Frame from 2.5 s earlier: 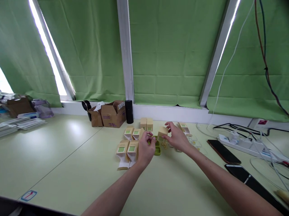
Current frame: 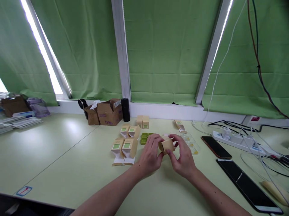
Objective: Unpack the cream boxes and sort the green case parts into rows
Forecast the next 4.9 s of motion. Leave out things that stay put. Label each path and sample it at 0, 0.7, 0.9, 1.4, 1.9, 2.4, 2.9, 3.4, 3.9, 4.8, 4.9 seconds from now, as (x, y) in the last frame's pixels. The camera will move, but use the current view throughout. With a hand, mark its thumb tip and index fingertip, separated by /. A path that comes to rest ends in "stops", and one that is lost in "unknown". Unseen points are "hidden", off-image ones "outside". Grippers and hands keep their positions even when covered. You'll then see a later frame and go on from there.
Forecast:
cream cardboard box with green label: (167, 146) (167, 143) (167, 143) (166, 143) (166, 142) (167, 143) (164, 142) (165, 143) (160, 141) (153, 132) (154, 133)
green case shell with loop: hidden hidden hidden hidden hidden (163, 143) (162, 142) (165, 142) (169, 141) (165, 156) (165, 156)
left hand: (162, 151)/(165, 142) (162, 148)/(165, 143) (164, 149)/(165, 142) (160, 150)/(164, 139) (160, 149)/(163, 141) (160, 149)/(164, 134) (158, 148)/(161, 133) (161, 150)/(169, 137) (157, 145)/(164, 133) (151, 132)/(148, 126) (150, 131)/(148, 128)
right hand: (168, 149)/(170, 136) (168, 151)/(171, 136) (169, 150)/(172, 136) (176, 143)/(175, 133) (182, 144)/(173, 137) (177, 147)/(168, 142) (172, 148)/(167, 144) (169, 145)/(168, 147) (173, 139)/(173, 141) (167, 152)/(167, 153) (167, 153)/(167, 153)

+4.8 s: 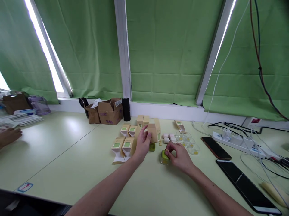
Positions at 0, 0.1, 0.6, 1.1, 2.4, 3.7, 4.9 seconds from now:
cream cardboard box with green label: (153, 132) (154, 133) (157, 136) (164, 139) (165, 138) (167, 137) (168, 140)
left hand: (151, 131)/(148, 126) (151, 131)/(149, 128) (154, 134)/(156, 132) (159, 135)/(158, 133) (165, 144)/(163, 135) (159, 142)/(161, 136) (161, 142)/(160, 135)
right hand: (167, 152)/(167, 153) (167, 152)/(167, 153) (168, 144)/(166, 139) (168, 143)/(164, 139) (168, 141)/(167, 137) (170, 139)/(168, 139) (170, 139)/(167, 139)

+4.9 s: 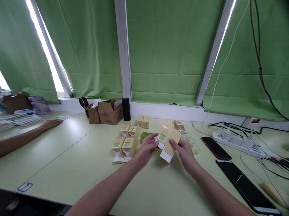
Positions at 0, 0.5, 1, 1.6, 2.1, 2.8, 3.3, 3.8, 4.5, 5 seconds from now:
cream cardboard box with green label: (168, 140) (168, 140) (167, 139) (169, 141) (155, 130) (167, 122) (168, 123) (169, 122) (171, 124) (174, 125)
green case shell with loop: (166, 156) (166, 156) (166, 156) (166, 156) (166, 156) (166, 156) (166, 156) (166, 156) (166, 155) (165, 148)
clear plastic case cover: (165, 164) (165, 164) (165, 164) (165, 164) (165, 164) (165, 164) (165, 164) (165, 164) (165, 162) (165, 153)
left hand: (161, 142)/(160, 135) (163, 141)/(161, 136) (157, 140)/(158, 140) (158, 142)/(159, 143) (153, 133)/(148, 136) (154, 133)/(152, 134) (155, 134)/(154, 135) (157, 138)/(157, 138) (165, 162)/(168, 147) (165, 150)/(164, 144)
right hand: (170, 139)/(167, 139) (170, 139)/(167, 139) (169, 142)/(170, 136) (169, 142)/(171, 137) (163, 141)/(166, 137) (173, 122)/(174, 122) (167, 128)/(166, 129) (166, 126)/(167, 127) (174, 123)/(171, 123) (171, 140)/(168, 141)

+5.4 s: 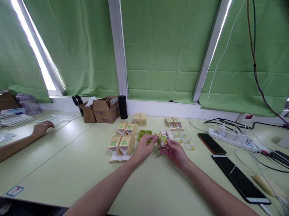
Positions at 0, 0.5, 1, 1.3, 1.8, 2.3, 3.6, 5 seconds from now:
green case shell with loop: (161, 140) (162, 141) (160, 139) (160, 140) (161, 142) (160, 141) (154, 135) (158, 142)
clear plastic case cover: (163, 143) (165, 142) (164, 141) (164, 142) (166, 143) (165, 142) (183, 146) hidden
pale pink plastic insert: hidden hidden hidden hidden hidden hidden (158, 137) (161, 144)
left hand: (157, 137)/(158, 138) (158, 135)/(160, 139) (159, 137)/(158, 137) (157, 137)/(156, 138) (156, 140)/(157, 143) (156, 140)/(156, 142) (151, 132)/(149, 136) (157, 140)/(153, 143)
right hand: (166, 140)/(162, 142) (168, 137)/(163, 141) (164, 142)/(167, 133) (162, 146)/(166, 133) (161, 148)/(164, 134) (162, 147)/(165, 134) (188, 145)/(184, 147) (166, 146)/(158, 142)

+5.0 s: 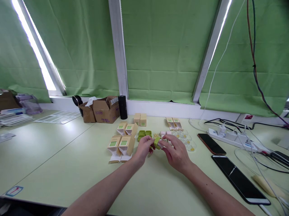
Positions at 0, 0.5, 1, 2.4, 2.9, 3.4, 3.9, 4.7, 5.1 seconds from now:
green case shell with loop: (157, 142) (162, 140) (164, 139) (159, 142) stops
left hand: (157, 140)/(152, 143) (153, 133)/(152, 142) (151, 132)/(150, 139) (161, 143)/(163, 136) (160, 141)/(164, 139) (159, 142)/(161, 139) (159, 146)/(159, 136) (159, 147)/(162, 139) (160, 144)/(164, 137)
right hand: (165, 146)/(158, 142) (165, 141)/(164, 136) (168, 139)/(166, 138) (164, 146)/(161, 138) (163, 145)/(160, 138) (164, 145)/(160, 138) (167, 145)/(163, 135) (165, 144)/(164, 138) (164, 146)/(161, 138)

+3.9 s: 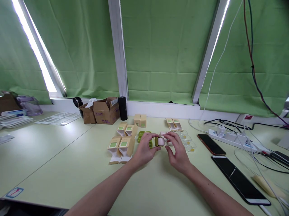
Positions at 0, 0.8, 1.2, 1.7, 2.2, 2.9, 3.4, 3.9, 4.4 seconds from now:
green case shell with loop: (157, 142) (161, 141) (159, 142) (158, 141) (158, 142) (159, 141) (157, 138) (154, 135) (154, 135)
pale pink plastic insert: (161, 142) (165, 142) (163, 143) (162, 143) (162, 143) (164, 141) (173, 134) (172, 135) (171, 137)
left hand: (159, 147)/(159, 137) (159, 148)/(162, 140) (160, 145)/(164, 138) (158, 145)/(163, 140) (157, 142)/(162, 140) (161, 145)/(162, 138) (156, 140)/(156, 133) (153, 137)/(152, 131) (154, 137)/(153, 131)
right hand: (167, 146)/(163, 136) (165, 145)/(164, 138) (164, 146)/(161, 139) (164, 146)/(160, 138) (164, 145)/(160, 138) (164, 143)/(163, 138) (177, 132)/(172, 133) (174, 135)/(172, 131) (168, 139)/(172, 131)

